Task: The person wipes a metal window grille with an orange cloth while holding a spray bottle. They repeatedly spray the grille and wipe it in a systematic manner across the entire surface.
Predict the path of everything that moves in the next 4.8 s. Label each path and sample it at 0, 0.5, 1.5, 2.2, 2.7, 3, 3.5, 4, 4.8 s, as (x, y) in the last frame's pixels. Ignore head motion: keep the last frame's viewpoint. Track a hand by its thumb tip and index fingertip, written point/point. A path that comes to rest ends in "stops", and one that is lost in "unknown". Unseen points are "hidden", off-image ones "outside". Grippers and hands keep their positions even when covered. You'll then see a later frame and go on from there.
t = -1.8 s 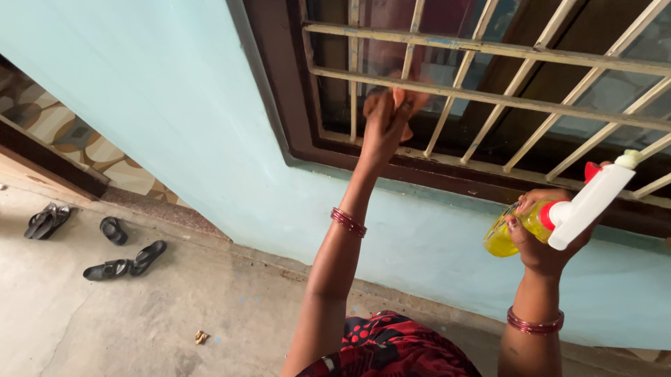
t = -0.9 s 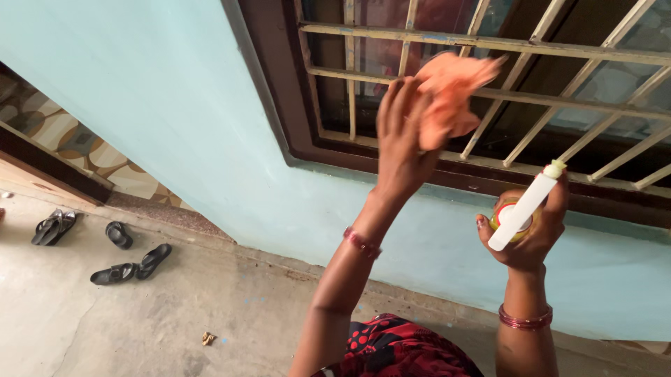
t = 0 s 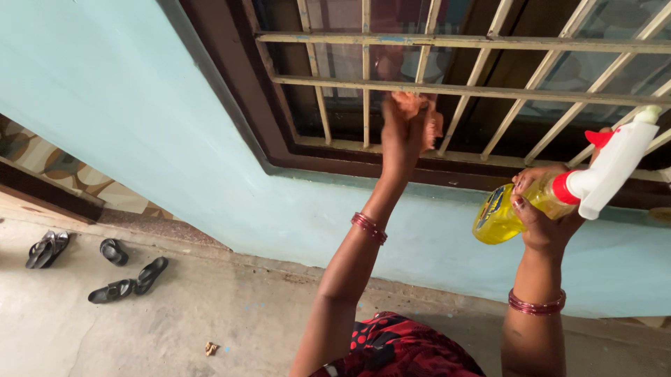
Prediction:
orange cloth: (419, 115) (409, 133) (487, 136) (485, 165) (546, 110) (563, 71) (534, 111) (490, 69) (456, 90)
yellow spray bottle with white and red trigger head: (556, 192) (557, 193) (545, 182) (496, 168) (549, 181) (532, 179) (460, 187) (410, 167) (408, 170)
left hand: (423, 113)/(405, 98) (406, 155)/(404, 128) (481, 171)/(486, 140) (519, 188)/(499, 147) (558, 199)/(547, 153) (551, 206)/(533, 155) (490, 197)/(458, 164) (438, 169)/(387, 130) (430, 183)/(388, 112)
right hand: (519, 197)/(570, 153) (519, 193)/(551, 169) (506, 192)/(533, 160) (556, 232)/(534, 158) (573, 136)/(574, 107) (512, 113)/(534, 82) (513, 126)/(517, 109) (465, 105)/(459, 75) (434, 117)/(428, 97)

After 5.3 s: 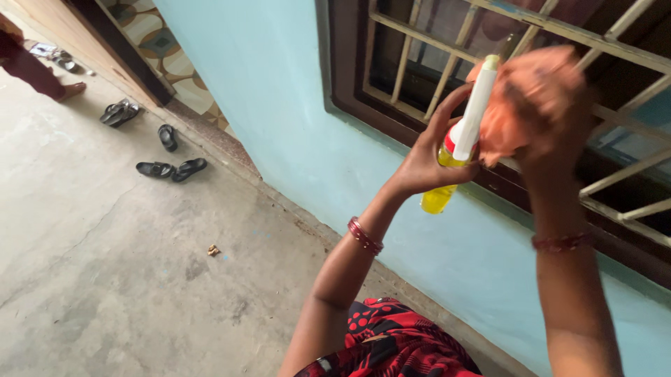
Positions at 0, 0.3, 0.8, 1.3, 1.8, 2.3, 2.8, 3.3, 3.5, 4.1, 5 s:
orange cloth: (526, 96) (511, 32) (503, 66) (491, 32) outside (485, 5) (474, 23) (454, 42) (457, 9) (591, 48) (476, 129)
yellow spray bottle with white and red trigger head: (457, 145) (461, 150) (433, 91) (428, 99) (407, 96) (396, 104) (385, 91) (390, 95) (388, 94) (390, 98) (387, 104)
left hand: (477, 168)/(470, 89) (476, 178)/(467, 92) (456, 111)/(420, 38) (451, 120)/(415, 47) (426, 123)/(395, 40) (416, 116)/(383, 39) (402, 111)/(379, 33) (405, 115)/(390, 37) (401, 114)/(392, 34) (401, 118)/(403, 39) (402, 126)/(402, 48)
right hand: (503, 99)/(506, 80) (498, 68)/(515, 32) (480, 54)/(476, 36) (442, 102)/(441, 84) (438, 34)/(443, 8) (490, 16)/outside (438, 58)/(432, 43) (450, 65)/(449, 44) (426, 28)/outside (578, 54)/(587, 41) (456, 139)/(466, 125)

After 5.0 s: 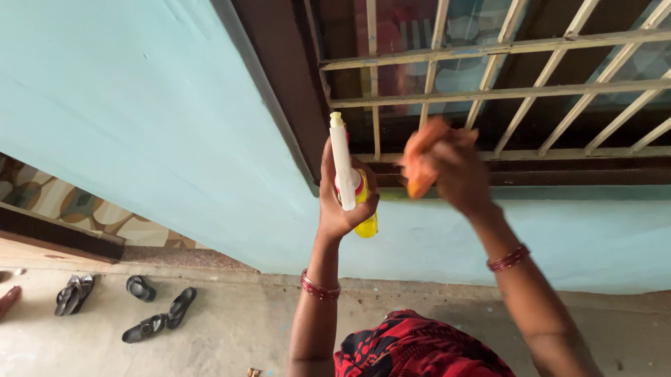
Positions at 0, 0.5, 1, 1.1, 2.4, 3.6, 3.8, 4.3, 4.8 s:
orange cloth: (432, 152) (446, 99) (444, 157) (510, 135) (573, 66) (549, 94) (547, 106) (563, 86) (453, 97)
yellow spray bottle with white and red trigger head: (351, 183) (346, 183) (347, 193) (378, 194) (432, 176) (423, 175) (425, 174) (407, 183) (369, 179)
left hand: (375, 194)/(336, 132) (369, 195)/(329, 135) (374, 203)/(333, 139) (403, 207)/(367, 138) (453, 194)/(436, 121) (443, 192)/(427, 117) (444, 193)/(425, 120) (430, 201)/(403, 131) (396, 182)/(353, 128)
right hand: (421, 167)/(422, 153) (434, 108)/(440, 86) (449, 171)/(437, 161) (501, 142)/(512, 122) (585, 75)/(605, 45) (523, 113)/(525, 110) (517, 134)/(516, 129) (529, 103)/(543, 84) (441, 119)/(442, 99)

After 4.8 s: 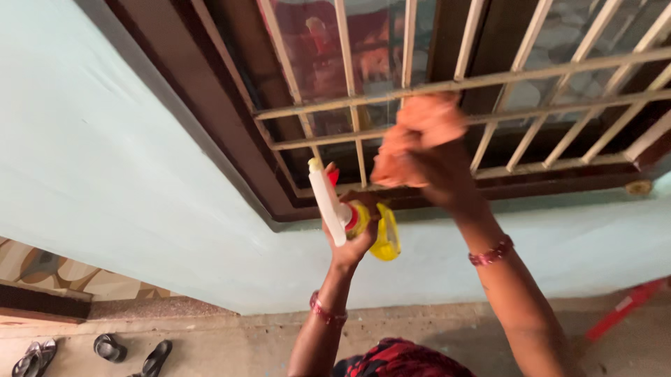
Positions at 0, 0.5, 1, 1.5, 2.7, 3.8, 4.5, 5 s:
orange cloth: (417, 136) (396, 116) (299, 125) (440, 124) (400, 138) (357, 186) (319, 186) (353, 148)
yellow spray bottle with white and red trigger head: (349, 218) (318, 226) (312, 234) (311, 233) (315, 241) (316, 245) (310, 253) (305, 246)
left hand: (375, 218)/(329, 171) (340, 228)/(281, 191) (338, 230)/(277, 197) (336, 230)/(277, 196) (341, 234)/(283, 203) (343, 237)/(287, 206) (340, 240)/(285, 213) (338, 236)/(281, 210)
right hand: (409, 157)/(408, 139) (384, 128)/(378, 105) (266, 142)/(248, 128) (436, 136)/(435, 135) (395, 149)/(393, 139) (367, 212)/(358, 182) (317, 209)/(310, 198) (348, 172)/(341, 154)

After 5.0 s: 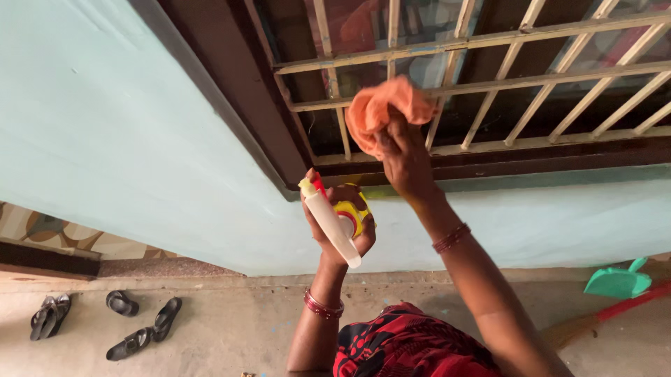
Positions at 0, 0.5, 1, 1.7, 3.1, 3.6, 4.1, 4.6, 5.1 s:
orange cloth: (386, 113) (452, 111) (423, 138) (483, 114) (546, 114) (651, 75) outside (666, 94) outside
yellow spray bottle with white and red trigger head: (338, 220) (339, 217) (334, 221) (328, 217) (495, 179) (508, 178) (500, 186) (600, 170) (641, 160)
left hand: (372, 209)/(313, 181) (372, 210)/(313, 182) (364, 214)/(309, 179) (360, 213)/(297, 174) (525, 183)/(476, 120) (537, 185)/(489, 126) (527, 184)/(520, 144) (630, 172)/(621, 107) (662, 174)/(638, 94)
right hand: (379, 140)/(373, 120) (439, 137)/(441, 112) (424, 158)/(422, 133) (464, 139)/(466, 119) (527, 140)/(536, 113) (634, 83)/outside outside (644, 107)/(669, 77) outside

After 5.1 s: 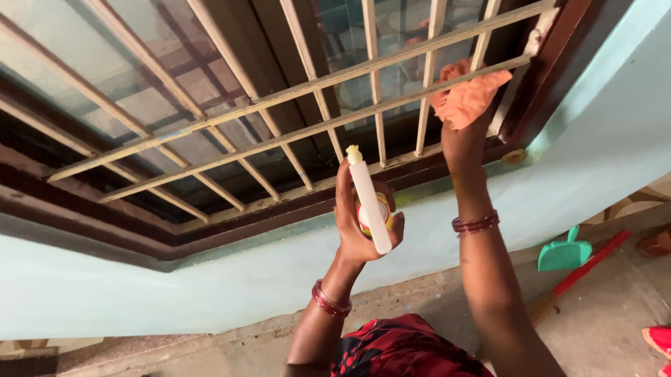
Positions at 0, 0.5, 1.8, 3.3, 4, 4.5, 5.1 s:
orange cloth: (468, 94) (515, 112) (418, 108) (339, 116) (251, 143) (235, 166) (87, 217)
yellow spray bottle with white and red trigger head: (372, 209) (344, 213) (341, 217) (318, 231) (176, 291) (132, 305) (133, 301)
left hand: (399, 215)/(347, 159) (374, 214)/(324, 159) (370, 218)/(326, 167) (353, 223)/(302, 179) (213, 272)/(139, 250) (169, 286)/(123, 263) (163, 284)/(118, 263)
right hand: (444, 92)/(459, 70) (500, 106)/(543, 75) (406, 126)/(420, 93) (344, 134)/(331, 108) (230, 168)/(230, 146) (232, 171)/(232, 147) (110, 241)/(78, 223)

